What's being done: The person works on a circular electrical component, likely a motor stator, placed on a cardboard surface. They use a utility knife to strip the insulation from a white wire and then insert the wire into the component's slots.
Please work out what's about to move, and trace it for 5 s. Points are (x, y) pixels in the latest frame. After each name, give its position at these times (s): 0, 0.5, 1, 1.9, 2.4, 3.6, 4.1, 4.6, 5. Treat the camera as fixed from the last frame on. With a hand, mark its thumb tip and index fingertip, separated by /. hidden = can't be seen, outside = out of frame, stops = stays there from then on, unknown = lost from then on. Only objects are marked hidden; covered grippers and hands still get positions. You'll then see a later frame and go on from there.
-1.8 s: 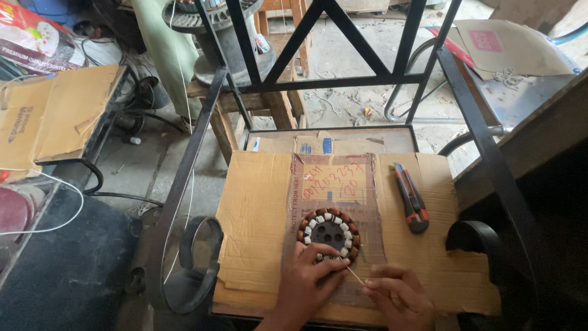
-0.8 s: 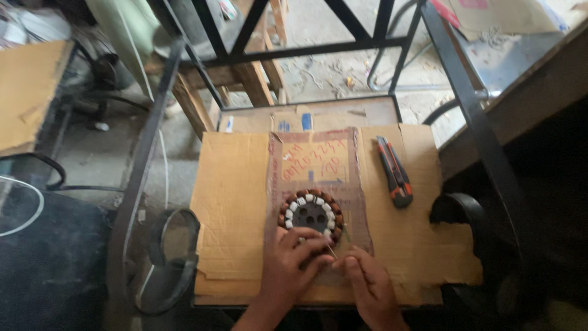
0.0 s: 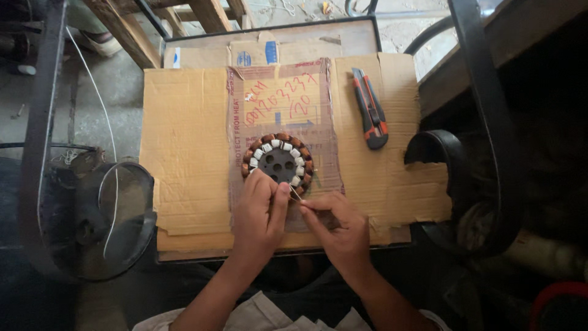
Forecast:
short white wire: (296, 194) (300, 197) (301, 204) (306, 207) (304, 210) (305, 210) (307, 207) (301, 205) (297, 202)
left hand: (286, 184)/(278, 197) (281, 180)/(284, 184) (293, 200)/(295, 191) (295, 200)/(291, 191) (299, 210)/(290, 189) (298, 208)/(296, 202) (300, 206)/(291, 201) (280, 186)/(277, 178) (282, 188)/(280, 173)
right hand: (305, 209)/(306, 202) (316, 209)/(317, 206) (324, 211)/(324, 210) (326, 209)/(330, 211) (329, 210)/(333, 212) (316, 212)/(322, 210) (322, 210)/(323, 210) (310, 213)/(318, 211) (298, 210)/(305, 209)

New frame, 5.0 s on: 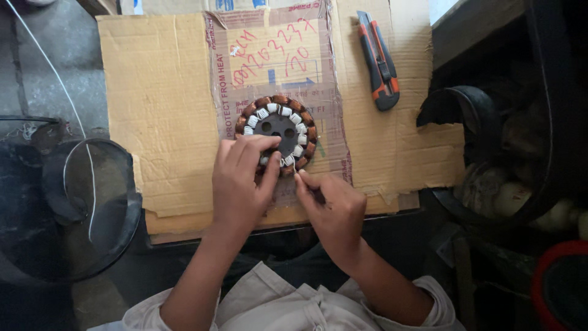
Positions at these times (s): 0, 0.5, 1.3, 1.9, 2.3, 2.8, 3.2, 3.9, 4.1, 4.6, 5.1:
black and orange utility knife: (379, 63) (379, 63) (379, 63) (379, 63) (379, 63) (379, 63) (379, 63) (379, 63) (379, 63) (371, 58) (411, 145)
short white wire: (296, 169) (296, 167) (301, 169) (297, 170) (298, 165) (298, 145) (303, 162) (308, 182) (289, 172) (269, 172) (245, 191)
left hand: (278, 154)/(275, 138) (287, 151)/(283, 132) (278, 151)/(271, 145) (286, 146)/(275, 142) (284, 128)/(276, 125) (281, 103)/(278, 102) (337, 165)/(328, 162) (289, 187)/(297, 173) (293, 205)/(306, 189) (288, 213)/(302, 202) (234, 227)/(245, 219)
right hand: (297, 177)/(306, 176) (299, 175)/(306, 172) (301, 187)/(306, 178) (298, 184)/(303, 176) (311, 181)/(313, 169) (309, 173)/(310, 164) (322, 171)/(319, 158) (329, 178)/(319, 185) (322, 218)/(318, 216) (361, 87)/(393, 49) (408, 144)/(425, 125)

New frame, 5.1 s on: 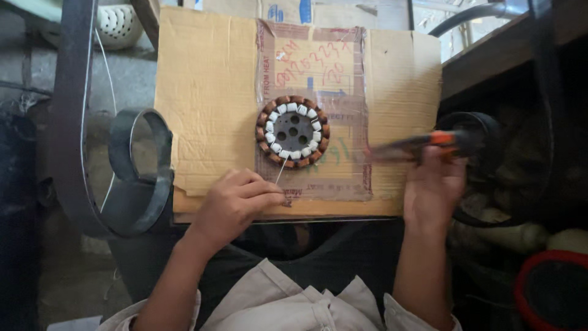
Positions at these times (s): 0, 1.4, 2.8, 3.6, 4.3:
black and orange utility knife: (430, 145) (369, 120) (345, 170) (378, 162) (340, 210)
short white wire: (280, 172) (284, 184) (288, 182) (284, 177) (283, 163)
left hand: (266, 205)/(279, 198) (287, 221)/(295, 213) (291, 214)/(303, 208) (290, 209)/(297, 204) (276, 148)/(289, 147)
right hand: (433, 140)/(447, 128) (392, 98)/(382, 84) (401, 145)/(369, 166) (412, 184)/(391, 165) (344, 219)/(329, 206)

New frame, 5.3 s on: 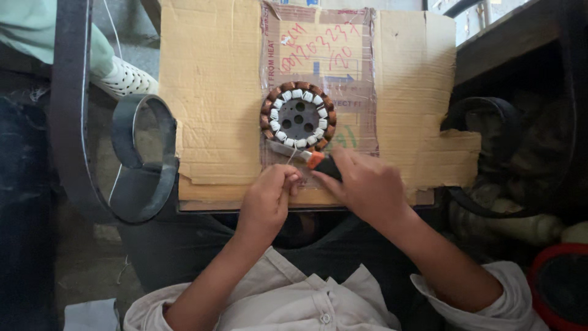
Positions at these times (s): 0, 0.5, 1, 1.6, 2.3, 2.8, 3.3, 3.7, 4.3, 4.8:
black and orange utility knife: (324, 165) (387, 155) (367, 155) (371, 109) (396, 90) stops
short white wire: (290, 160) (296, 174) (299, 187) (280, 152) (301, 36) (351, 18) (343, 13) (330, 19) (327, 16) (327, 7)
left hand: (293, 178)/(295, 174) (292, 181)/(295, 181) (296, 183)/(294, 184) (272, 151)/(284, 161) outside/(293, 5) outside (314, 14)/(310, 9) (326, 30)/(319, 14) (321, 17)/(320, 5) (316, 18)/(318, 5)
right hand: (316, 174)/(339, 161) (375, 164)/(398, 157) (358, 164)/(373, 131) (361, 124)/(376, 90) (302, 47)/(312, 27) (337, 19)/(336, 18) (347, 12)/(345, 17) (339, 18)/(339, 18) (329, 21)/(340, 16) (328, 16)/(337, 10)

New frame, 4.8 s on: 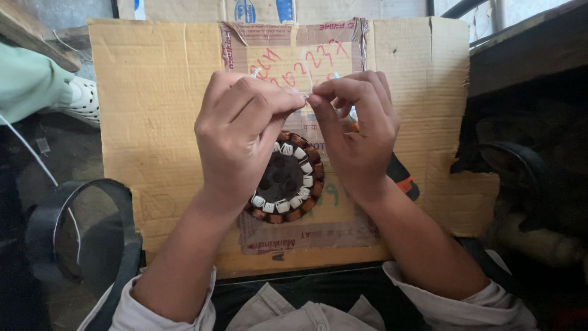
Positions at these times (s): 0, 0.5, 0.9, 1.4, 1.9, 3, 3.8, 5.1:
short white wire: (310, 89) (307, 86) (311, 89) (315, 91) (318, 110) (319, 94) (310, 94) (303, 87)
left hand: (296, 102)/(296, 99) (297, 100)/(295, 95) (293, 101)/(299, 92) (298, 111)/(306, 98) (309, 114)/(314, 102) (305, 107)/(311, 95) (300, 100)/(302, 92) (299, 103)/(304, 98)
right hand: (312, 93)/(324, 89) (309, 94)/(322, 96) (310, 100)/(319, 98) (314, 104)/(321, 101) (325, 114)/(325, 109) (309, 104)/(338, 96) (299, 108)/(317, 97) (322, 93)/(327, 92)

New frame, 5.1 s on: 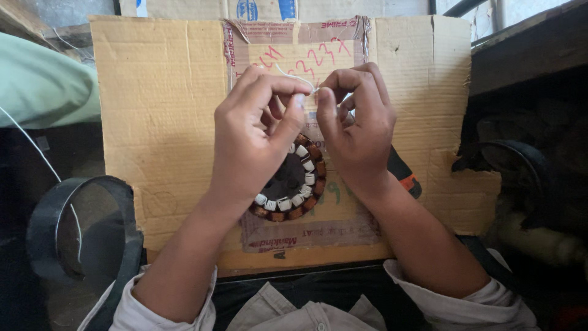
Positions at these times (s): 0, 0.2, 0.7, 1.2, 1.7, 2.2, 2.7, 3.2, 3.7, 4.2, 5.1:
short white wire: (304, 82) (304, 83) (307, 88) (312, 84) (301, 72) (306, 83) (315, 78) (307, 82) (305, 83) (303, 83) (299, 93)
left hand: (301, 98)/(306, 93) (298, 98)/(304, 95) (296, 92)/(301, 92) (300, 95)/(307, 91) (303, 94)/(306, 72) (309, 100)/(294, 52) (294, 93)/(288, 70) (301, 91)/(288, 84) (297, 87)/(284, 85) (295, 88)/(282, 82) (296, 95)/(283, 82)
right hand: (323, 88)/(329, 87) (321, 87)/(328, 86) (306, 105)/(316, 104) (315, 87)/(321, 87) (310, 92)/(309, 82) (316, 86)/(304, 93) (325, 85)/(317, 85) (314, 91)/(308, 94) (312, 92)/(308, 93) (307, 96)/(307, 94) (302, 100)/(310, 102)

